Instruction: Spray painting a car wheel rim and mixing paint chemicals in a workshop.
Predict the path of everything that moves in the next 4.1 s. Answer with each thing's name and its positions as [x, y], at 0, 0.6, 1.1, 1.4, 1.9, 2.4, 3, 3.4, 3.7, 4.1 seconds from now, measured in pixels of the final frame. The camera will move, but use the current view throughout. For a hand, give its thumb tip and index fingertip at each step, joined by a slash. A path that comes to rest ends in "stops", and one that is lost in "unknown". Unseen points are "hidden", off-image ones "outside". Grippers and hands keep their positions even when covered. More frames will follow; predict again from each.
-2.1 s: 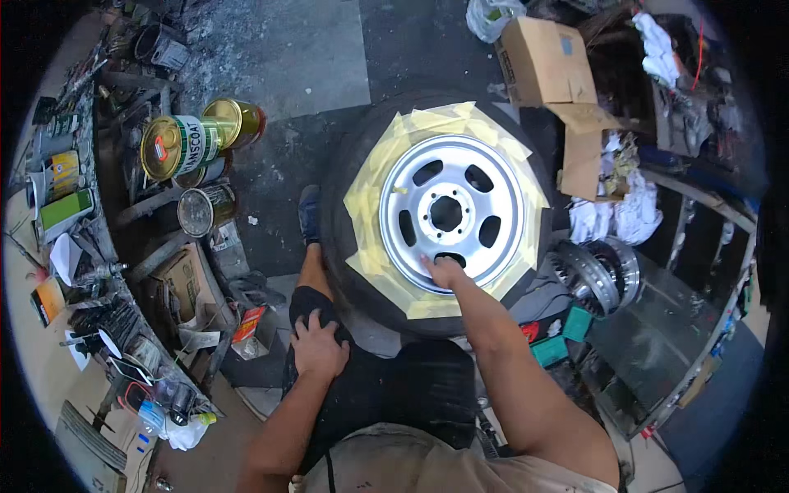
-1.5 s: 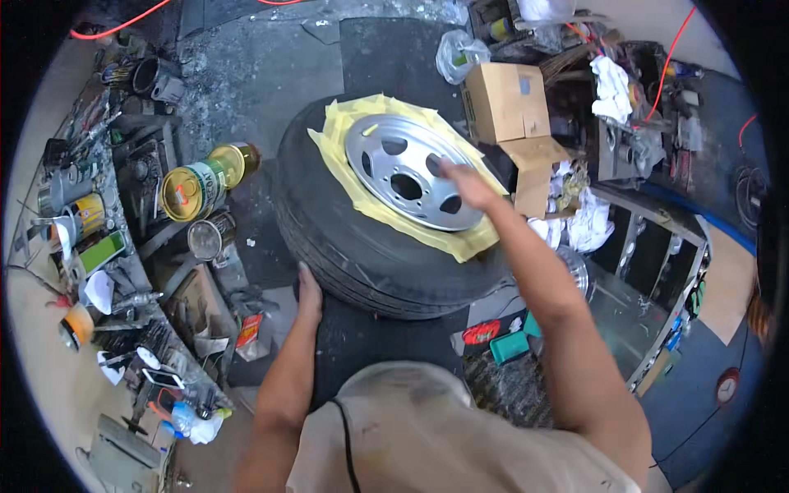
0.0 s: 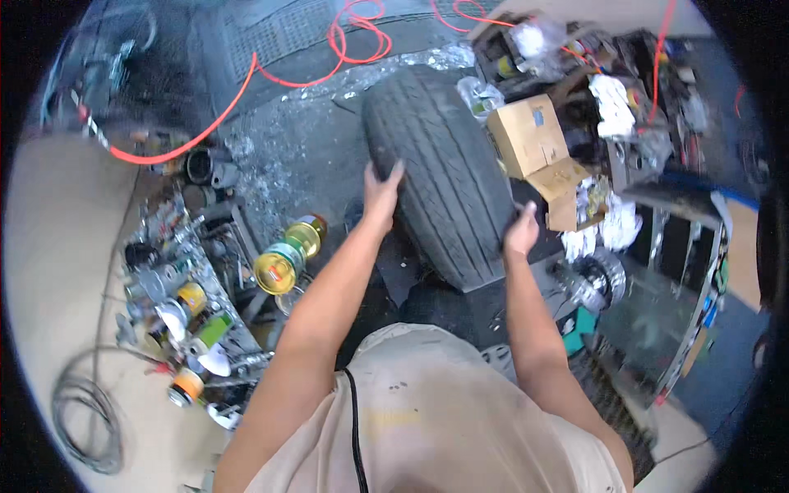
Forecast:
car wheel with silver rim and yellow masking tape: [438, 176] [400, 148] [405, 122] [404, 108] [393, 123] [379, 158] [376, 157] [378, 154] [389, 136] [399, 93]
left hand: [397, 165]/[379, 164] [296, 182]/[315, 189] [325, 161]/[334, 180] [307, 150]/[297, 166] [373, 39]/[368, 46] [374, 93]/[357, 94] [374, 89]/[355, 94] [367, 83]/[348, 93] [371, 58]/[354, 71] [348, 11]/[343, 22]
right hand: [528, 202]/[512, 208] [371, 203]/[398, 172] [408, 175]/[432, 146] [414, 168]/[439, 139] [465, 140]/[469, 157] [444, 149]/[447, 171] [437, 148]/[447, 173] [446, 140]/[455, 164] [467, 118]/[477, 144] [500, 70]/[511, 96]

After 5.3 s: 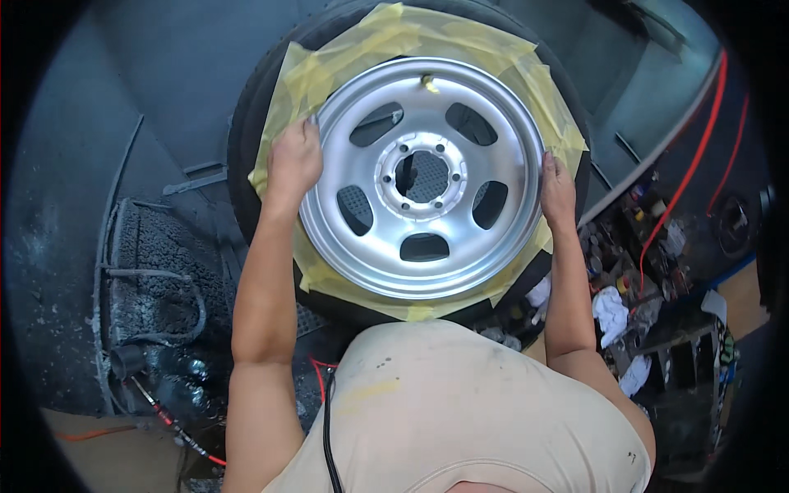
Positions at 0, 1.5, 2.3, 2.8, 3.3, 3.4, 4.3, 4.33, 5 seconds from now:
car wheel with silver rim and yellow masking tape: [420, 176] [415, 118] [419, 105] [417, 116] [412, 127] stops
metal paint spray gun with red knobs: [127, 372] [127, 372] [127, 372] [127, 372] [127, 372] [127, 372] [196, 311] [209, 302] [562, 143]
left hand: [309, 126]/[311, 132] [337, 244]/[314, 226] [345, 196]/[318, 182] [352, 224]/[323, 213] [279, 407]/[284, 421] [216, 427]/[226, 439] [241, 406]/[225, 404] [255, 404]/[237, 399] [537, 229]/[537, 218]
right hand: [547, 156]/[541, 169] [552, 171]/[546, 176] [541, 166]/[529, 166] [539, 178]/[526, 173] [452, 264]/[450, 277] [444, 272]/[446, 284] [292, 364]/[287, 347] [291, 359]/[286, 337] [550, 171]/[538, 167]

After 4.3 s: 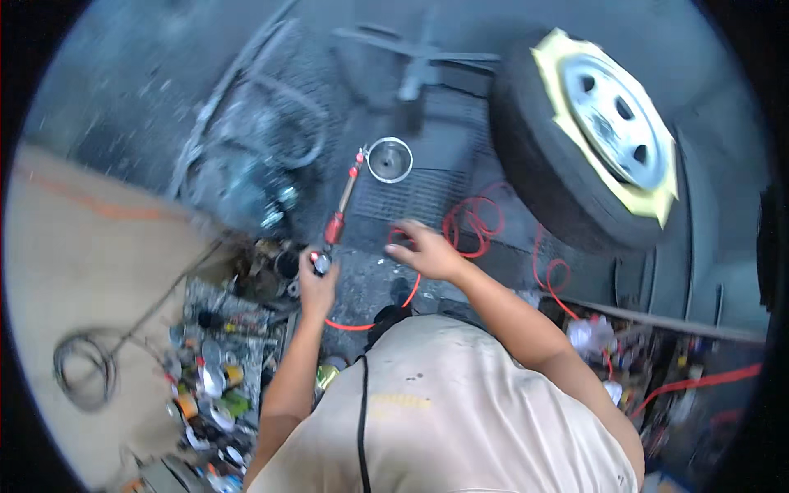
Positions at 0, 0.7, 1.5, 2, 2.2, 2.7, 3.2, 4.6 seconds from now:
metal paint spray gun with red knobs: [360, 166] [691, 261] [687, 191] [698, 131] [704, 164] [707, 196] [709, 189] [711, 152]
left hand: [334, 266]/[321, 253] [628, 293]/[633, 285] [617, 217]/[625, 214] [616, 126]/[624, 130] [638, 155]/[645, 160] [665, 222]/[673, 228] [672, 210]/[676, 207] [560, 182]/[576, 203]
right hand: [396, 249]/[400, 229] [664, 263]/[659, 252] [653, 240]/[646, 233] [677, 174]/[671, 170] [673, 212]/[669, 216] [643, 243]/[639, 251] [654, 236]/[651, 238] [689, 205]/[683, 207]

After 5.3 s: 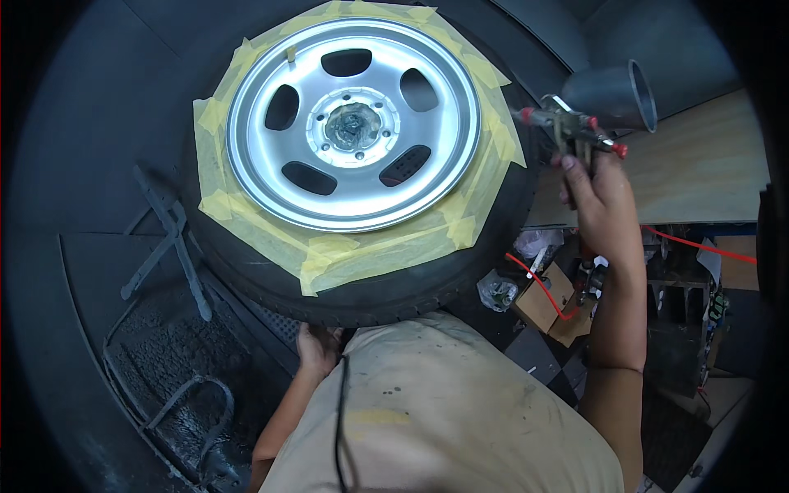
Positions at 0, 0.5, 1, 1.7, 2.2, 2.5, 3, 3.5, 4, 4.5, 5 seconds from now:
car wheel with silver rim and yellow masking tape: [353, 131] [347, 127] [341, 114] [366, 138] [397, 155] [421, 168] [440, 182] [465, 197] [487, 205] [505, 210] [499, 208]
metal paint spray gun with red knobs: [576, 128] [574, 150] [609, 151] [617, 187] [616, 215] [640, 218] [632, 233] [632, 257] [644, 256] [651, 255] [635, 269]
left hand: [311, 313]/[325, 305] [301, 295]/[312, 283] [268, 268]/[280, 255] [336, 321]/[348, 299] [301, 309]/[317, 292] [344, 332]/[352, 309] [377, 330]/[383, 314] [422, 343]/[424, 323] [445, 339]/[446, 321] [465, 339]/[465, 320] [446, 313]/[449, 298]
right hand: [567, 166]/[560, 166] [571, 181]/[563, 179] [590, 178]/[582, 174] [595, 214]/[587, 207] [606, 241]/[599, 240] [628, 236]/[621, 233] [621, 252]/[615, 250] [627, 271]/[622, 270] [637, 268]/[632, 266] [642, 266]/[638, 264] [632, 280]/[628, 279]

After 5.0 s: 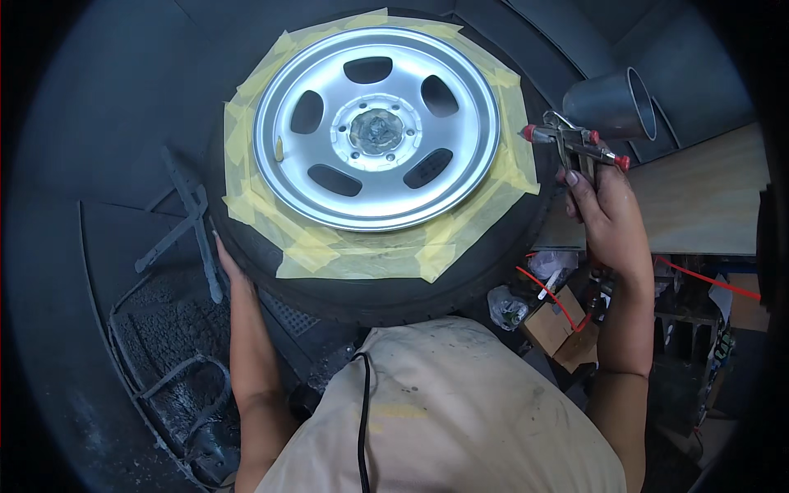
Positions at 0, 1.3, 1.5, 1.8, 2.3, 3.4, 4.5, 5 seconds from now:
car wheel with silver rim and yellow masking tape: [376, 134] [341, 125] [326, 119] [303, 124] [238, 136] [152, 159] [109, 143] [100, 135]
metal paint spray gun with red knobs: [579, 141] [512, 132] [496, 76] [382, 123] [231, 152] [113, 172] [92, 122] [93, 97]
left hand: [218, 231]/[234, 218] [268, 297]/[265, 285] [300, 314]/[297, 301] [278, 303]/[284, 298] [176, 261]/[174, 255] [125, 256]/[120, 248] [94, 211]/[93, 204] [90, 204]/[89, 199]
right hand: [577, 177]/[568, 180] [510, 178]/[501, 176] [494, 122]/[487, 121] [375, 171]/[377, 177] [226, 184]/[232, 187] [112, 187]/[117, 188] [90, 136]/[95, 136] [93, 110]/[97, 110]

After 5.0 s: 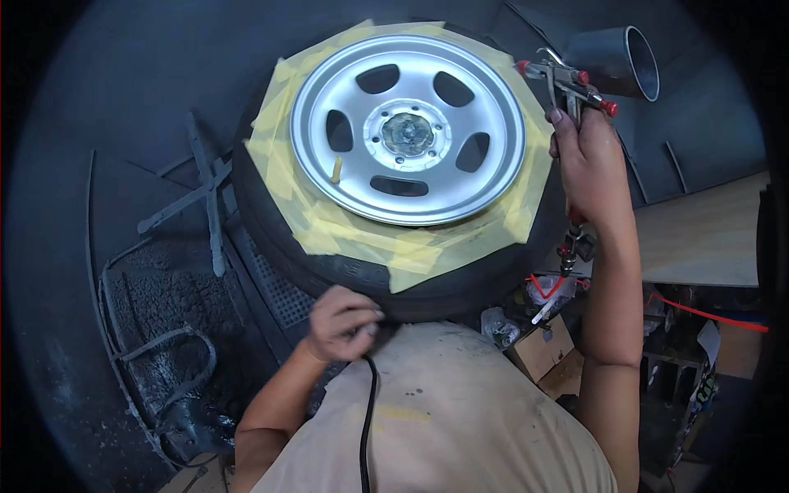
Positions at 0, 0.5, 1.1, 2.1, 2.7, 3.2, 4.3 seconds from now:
car wheel with silver rim and yellow masking tape: [406, 138] [344, 111] [253, 130] [171, 191] [162, 183] [162, 178] [170, 138]
metal paint spray gun with red knobs: [572, 81] [557, 101] [421, 85] [211, 253] [155, 217] [144, 185] [121, 134]
left hand: [371, 325]/[379, 317] [310, 286]/[313, 278] [193, 253]/[196, 246] [175, 297]/[177, 292] [157, 268]/[156, 261] [151, 253]/[149, 243] [117, 199]/[131, 197]
right hand: [558, 119]/[562, 129] [547, 139]/[561, 153] [412, 135]/[423, 140] [207, 279]/[212, 282] [154, 235]/[157, 232] [145, 203]/[149, 206] [120, 151]/[124, 151]

